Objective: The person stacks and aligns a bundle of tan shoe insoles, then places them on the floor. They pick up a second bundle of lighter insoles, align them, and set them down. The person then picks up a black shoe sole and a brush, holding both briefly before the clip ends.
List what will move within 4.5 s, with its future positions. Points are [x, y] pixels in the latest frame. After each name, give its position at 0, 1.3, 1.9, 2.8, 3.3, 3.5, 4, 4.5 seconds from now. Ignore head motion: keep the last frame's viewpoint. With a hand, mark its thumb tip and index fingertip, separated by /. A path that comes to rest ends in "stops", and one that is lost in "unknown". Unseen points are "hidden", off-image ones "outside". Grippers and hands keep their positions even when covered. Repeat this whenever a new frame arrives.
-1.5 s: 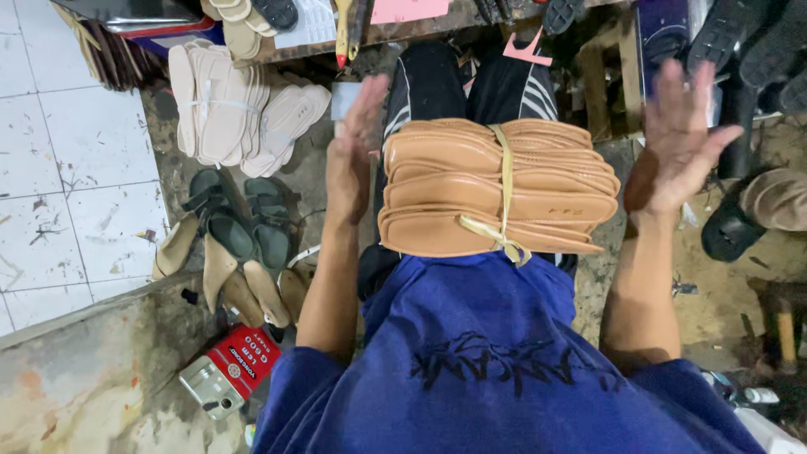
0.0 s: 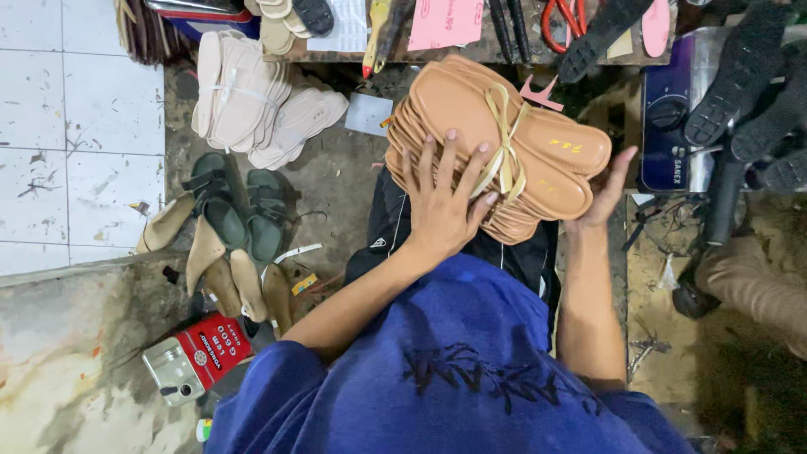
bundle of tan insoles: [494, 149] [343, 212] [276, 171] [316, 142] [320, 147] [320, 147] [337, 161] [348, 163]
left hand: [492, 191]/[487, 147] [292, 239]/[322, 219] [261, 186]/[242, 173] [321, 145]/[309, 123] [246, 90]/[223, 63] [232, 72]/[212, 54] [352, 168]/[345, 145] [356, 162]/[352, 147]
right hand: [633, 155]/[584, 135] [427, 211]/[424, 185] [569, 191]/[578, 176] [576, 195]/[588, 180] [571, 189]/[586, 178] [573, 191]/[584, 177] [577, 192]/[586, 176] [578, 197]/[589, 181]

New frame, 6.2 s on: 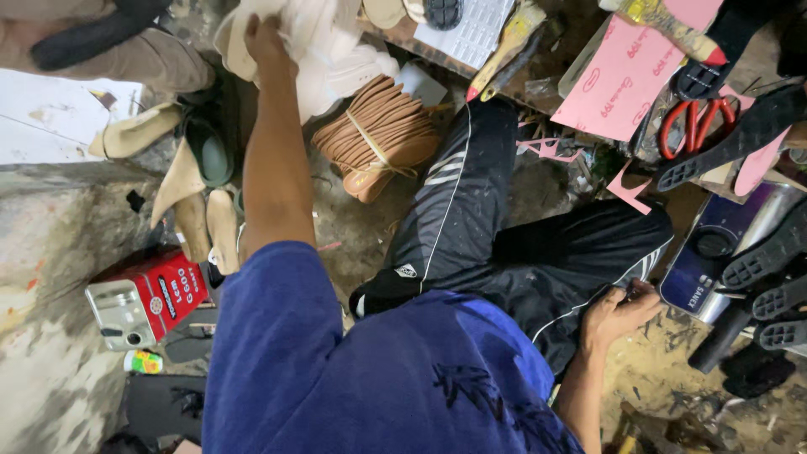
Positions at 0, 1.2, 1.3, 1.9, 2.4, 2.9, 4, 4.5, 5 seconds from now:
bundle of cream insoles: [293, 38] [556, 294] [555, 295] [546, 268] [572, 285] [606, 298] [586, 300] [574, 319] [567, 314]
left hand: outside [528, 334]/[562, 295] [527, 335]/[561, 306] [476, 206]/[504, 190] [500, 257]/[507, 201] [515, 244]/[540, 186] [531, 241]/[543, 236] [541, 283]/[552, 276] [583, 361]/[596, 342]
right hand: [620, 289]/[635, 285] [663, 326]/[664, 278] [643, 331]/[647, 274] [679, 333]/[661, 264] [685, 358]/[667, 283] [737, 378]/[725, 296] outside [594, 315]/[639, 279] [606, 322]/[652, 305]

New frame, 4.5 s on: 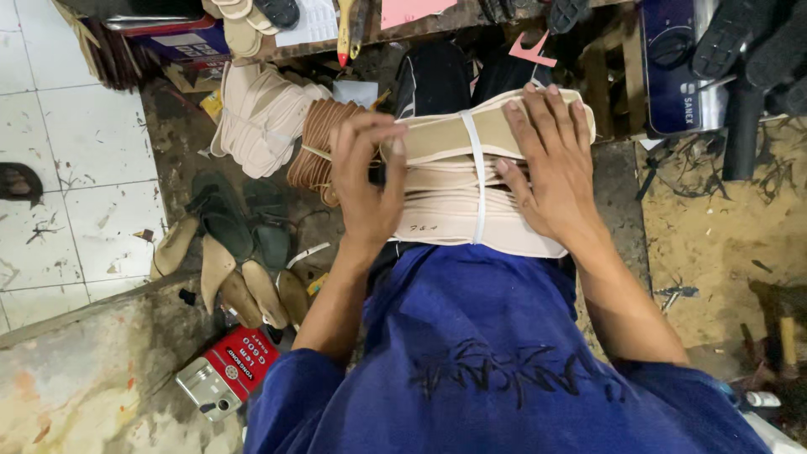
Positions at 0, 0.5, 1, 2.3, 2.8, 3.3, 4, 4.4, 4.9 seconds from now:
bundle of cream insoles: [482, 174] [486, 177] [477, 173] [258, 121] [269, 122] stops
left hand: [401, 149]/[405, 138] [509, 207]/[507, 181] [439, 174]/[437, 166] [284, 151]/[257, 123] [377, 154]/[367, 140] [479, 108]/[476, 66] [576, 142]/[570, 51] [581, 173]/[586, 66] [549, 164]/[561, 149]
right hand: [504, 162]/[516, 103] [522, 162]/[553, 121] [601, 136]/[595, 105] [512, 158]/[527, 131] [516, 157]/[534, 131] [479, 173]/[486, 116] [587, 180]/[591, 95] [601, 200]/[619, 95] [582, 163]/[640, 65]

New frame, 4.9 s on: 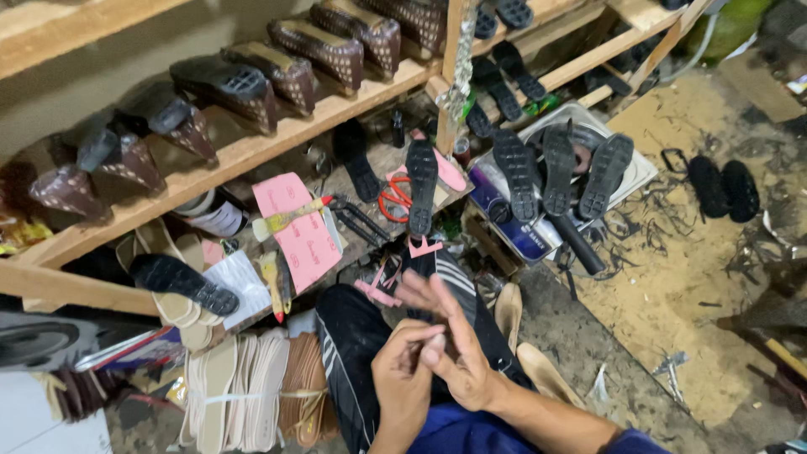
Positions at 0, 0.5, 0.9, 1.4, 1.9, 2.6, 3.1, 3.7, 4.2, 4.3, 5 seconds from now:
left hand: [437, 343]/[439, 329] [407, 332]/[418, 347] [406, 334]/[415, 326] [416, 345]/[415, 332] [423, 369]/[418, 373] [390, 359]/[402, 351] [407, 377]/[405, 380] [376, 357]/[389, 354] [380, 355]/[383, 335] [387, 359]/[385, 334] [340, 338]/[348, 284]
right hand: [435, 348]/[439, 275] [428, 332]/[424, 306] [422, 334]/[417, 298] [413, 343]/[413, 292] [421, 388]/[389, 307] [413, 351]/[398, 302] [410, 377]/[392, 309] [400, 352]/[384, 305] [390, 342]/[380, 305] [391, 336]/[384, 296] [389, 406]/[379, 325]

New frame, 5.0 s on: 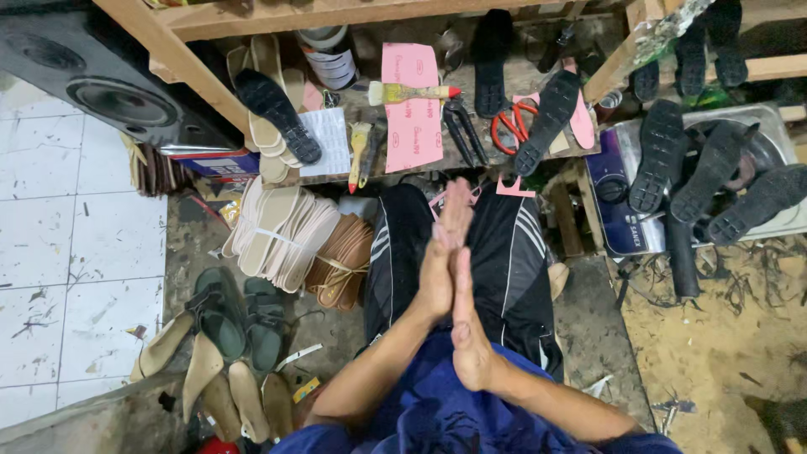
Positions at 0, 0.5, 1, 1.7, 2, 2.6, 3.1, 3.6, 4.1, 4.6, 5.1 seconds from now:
left hand: [437, 231]/[455, 185] [445, 222]/[443, 179] [460, 243]/[474, 219] [475, 293]/[477, 241] [441, 248]/[435, 187] [441, 250]/[438, 229] [446, 255]/[454, 238] [454, 279]/[454, 276] [424, 254]/[427, 259] [418, 265]/[425, 258] [427, 281]/[426, 261]
right hand: [466, 314]/[479, 237] [462, 313]/[468, 247] [474, 281]/[485, 232] [504, 243]/[505, 194] [472, 304]/[463, 235] [470, 242]/[478, 192] [460, 245]/[468, 207] [453, 277]/[457, 214] [459, 283]/[453, 220] [448, 291]/[440, 251] [454, 300]/[447, 271]

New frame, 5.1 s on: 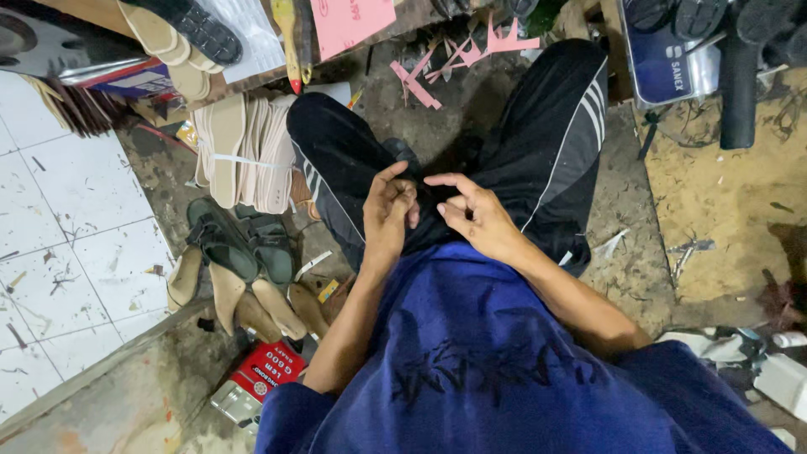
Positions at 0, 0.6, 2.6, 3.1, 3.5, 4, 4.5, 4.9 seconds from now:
plastic tub covered with a pink sheet: [352, 23] [352, 23] [352, 23] [352, 23] [352, 23] [352, 23] outside outside
left hand: [408, 193]/[404, 168] [414, 209]/[421, 197] [437, 212]/[441, 218] [385, 206]/[393, 214] [394, 193]/[400, 194] [399, 197]/[395, 194] [383, 206]/[377, 203] [371, 204]/[365, 202]
right hand: [442, 210]/[430, 177] [431, 220]/[425, 171] [485, 125]/[473, 82] unknown

